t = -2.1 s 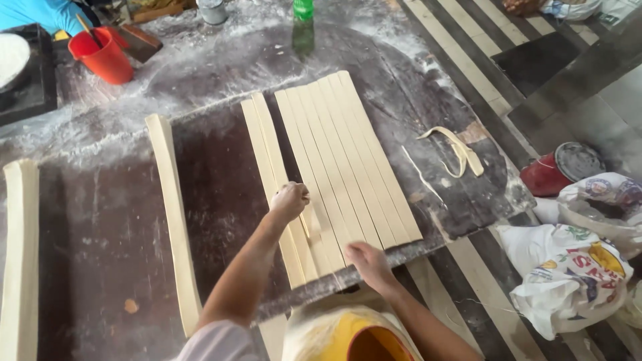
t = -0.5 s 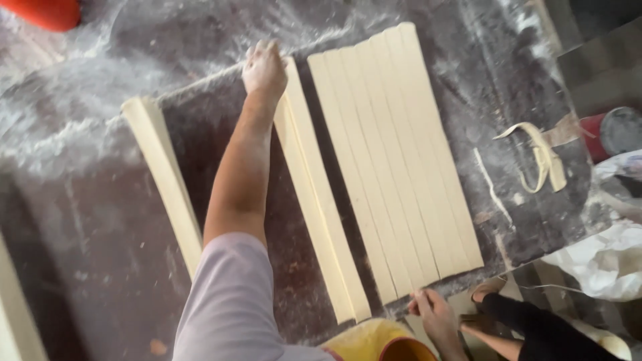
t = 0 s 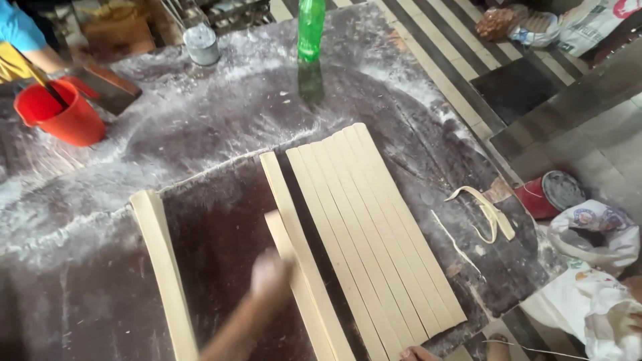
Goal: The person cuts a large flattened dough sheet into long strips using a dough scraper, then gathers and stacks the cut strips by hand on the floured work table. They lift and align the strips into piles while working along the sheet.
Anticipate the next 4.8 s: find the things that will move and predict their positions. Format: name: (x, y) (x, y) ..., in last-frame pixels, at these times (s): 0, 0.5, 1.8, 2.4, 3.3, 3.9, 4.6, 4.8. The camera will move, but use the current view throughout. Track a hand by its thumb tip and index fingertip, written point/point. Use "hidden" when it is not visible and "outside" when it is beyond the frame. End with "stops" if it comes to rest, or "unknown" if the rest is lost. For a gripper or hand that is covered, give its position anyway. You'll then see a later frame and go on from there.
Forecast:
long dough strip: (299, 286) (336, 346) (351, 325) (315, 254) (314, 248) stops
long dough strip: (332, 249) (332, 249) (332, 249) (332, 249) (362, 296) (394, 329) (347, 316) (334, 302)
left hand: (285, 275)/(288, 270) (315, 289)/(313, 286) (331, 274)/(326, 278) (280, 160)/(276, 159) (349, 262)/(346, 264) (412, 329)/(407, 316) (338, 274)/(333, 275) (316, 242)/(312, 244)
right hand: (400, 344)/(400, 351) (396, 355)/outside outside (438, 352)/(432, 359) (435, 345)/(430, 350) (393, 348)/(383, 325) (380, 360)/outside (409, 344)/(408, 353)

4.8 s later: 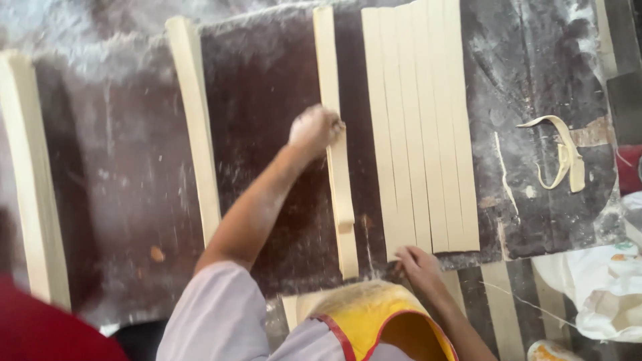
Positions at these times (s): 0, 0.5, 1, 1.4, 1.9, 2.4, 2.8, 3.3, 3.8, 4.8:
long dough strip: (341, 191) (331, 138) (331, 138) (331, 138) (331, 138) (331, 138) hidden hidden hidden hidden
long dough strip: (381, 131) (375, 140) (373, 184) (391, 197) (405, 247) (358, 235) (353, 214) (340, 148) (337, 141) (337, 141)
long dough strip: (397, 129) (397, 129) (397, 129) (397, 129) (397, 129) (397, 129) (397, 129) (397, 129) (387, 134) (406, 226)
left hand: (341, 125)/(336, 126) (365, 24)/(363, 11) (379, 197)/(377, 198) (397, 156)/(388, 152) (417, 242)/(418, 233) (363, 201)/(364, 194) (355, 164)/(352, 163) (354, 14)/(350, 0) (385, 51)/(384, 49) (407, 196)/(407, 194)
right hand: (399, 252)/(395, 259) (422, 281)/(414, 284) (420, 261)/(412, 264) (430, 253)/(420, 255) (389, 255)/(392, 232) (361, 261)/(362, 270) (381, 259)/(382, 270) (450, 277)/(475, 264) (436, 270)/(453, 258) (446, 300)/(463, 272)

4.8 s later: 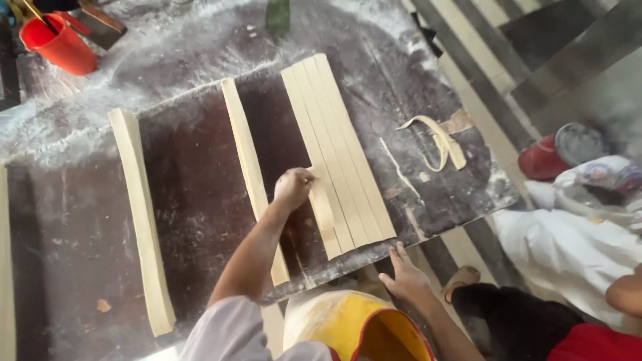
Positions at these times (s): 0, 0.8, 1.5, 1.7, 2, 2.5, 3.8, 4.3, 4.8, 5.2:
long dough strip: (322, 209) (321, 218) (274, 212) (272, 213) (255, 168) stops
left hand: (313, 180)/(314, 179) (312, 201)/(313, 193) (263, 171)/(265, 164) (260, 166)/(260, 168) (237, 97)/(234, 97) (259, 125)/(225, 107) (261, 172)/(230, 148) (239, 93)/(205, 70) (246, 93)/(215, 72) (252, 152)/(223, 128)
right hand: (382, 275)/(394, 247) (322, 229)/(319, 207) (296, 242)/(310, 251) (294, 211)/(302, 214) (290, 222)/(295, 223) (289, 218)/(293, 219) (429, 220)/(431, 215) unknown

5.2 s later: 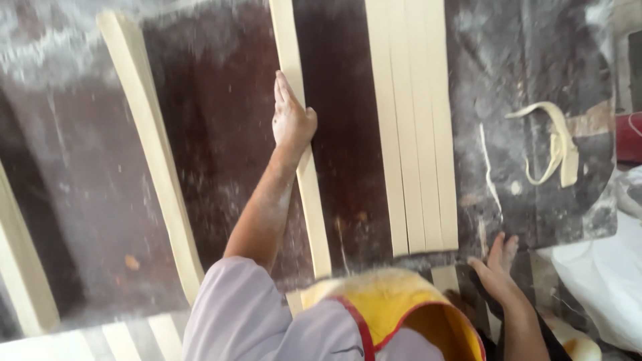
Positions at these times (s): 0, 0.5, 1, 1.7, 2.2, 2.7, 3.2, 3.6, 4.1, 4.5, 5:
long dough strip: (387, 119) (387, 119) (387, 119) (390, 107) (384, 158) (387, 162) (373, 184) (324, 189) (320, 173) (304, 115) (275, 44)
left hand: (307, 112)/(273, 73) (330, 224)/(297, 200) (333, 235)/(297, 208) outside (395, 174)/(392, 176) (395, 136)/(387, 127) (394, 226)/(394, 213) (325, 189)/(325, 185) (305, 129)/(300, 128) outside (314, 133)/(273, 101)
right hand: (470, 258)/(505, 234) (459, 257)/(494, 226) (466, 243)/(500, 210) (453, 250)/(512, 214) (448, 246)/(498, 208) (458, 224)/(501, 191) (373, 223)/(372, 203) (329, 237)/(329, 237) (338, 176)/(348, 181) (333, 174)/(340, 179) (337, 168)/(344, 171)

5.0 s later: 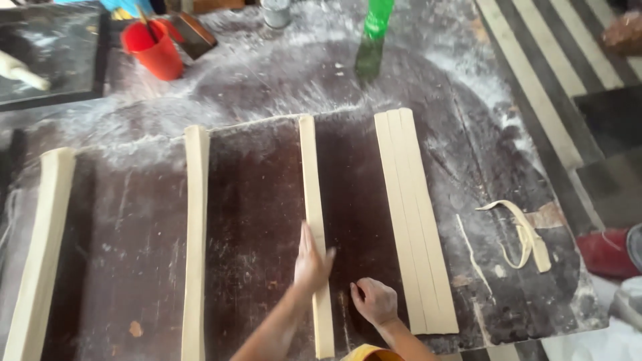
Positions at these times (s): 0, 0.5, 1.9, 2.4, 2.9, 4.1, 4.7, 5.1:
long dough strip: (397, 216) (397, 216) (386, 192) (385, 190) (389, 240) (317, 272) (310, 248) (305, 210)
left hand: (333, 250)/(302, 222) (332, 325)/(304, 298) (380, 121)/(375, 110) (383, 160)/(384, 160) (394, 209)/(392, 208) (319, 241)/(319, 236) (306, 181)/(302, 181) (312, 126)/(283, 109)
right hand: (353, 283)/(359, 286) (376, 315)/(376, 311) unknown

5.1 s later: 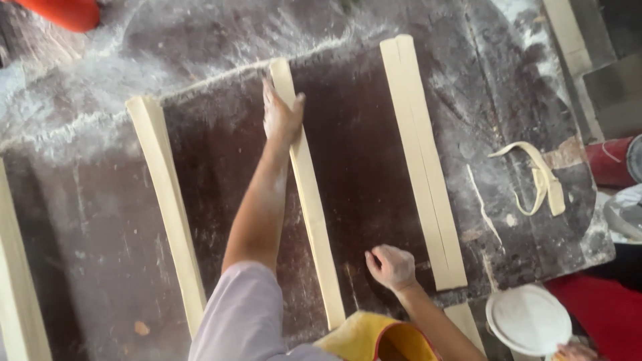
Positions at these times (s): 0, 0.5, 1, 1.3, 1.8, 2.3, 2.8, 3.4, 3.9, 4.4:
long dough strip: (414, 162) (414, 162) (414, 162) (414, 162) (407, 171) (434, 232) (456, 257) (366, 287) (331, 250) (309, 188)
left hand: (303, 99)/(263, 79) (358, 294)/(321, 271) (365, 304)/(333, 285) (385, 193)/(376, 172) (385, 57)/(375, 52) (416, 186)/(413, 181) (453, 236)/(446, 224) (368, 236)/(361, 231) (325, 186)/(317, 186) (297, 82)/(266, 63)
right hand: (367, 251)/(375, 254) (382, 265)/(386, 263) (487, 220)/(488, 217) (483, 218)/(485, 216) (478, 225)/(481, 223) (475, 219)/(476, 216) (427, 247)/(429, 223) (361, 306)/(361, 313) (379, 233)/(387, 237) (376, 234)/(383, 238)

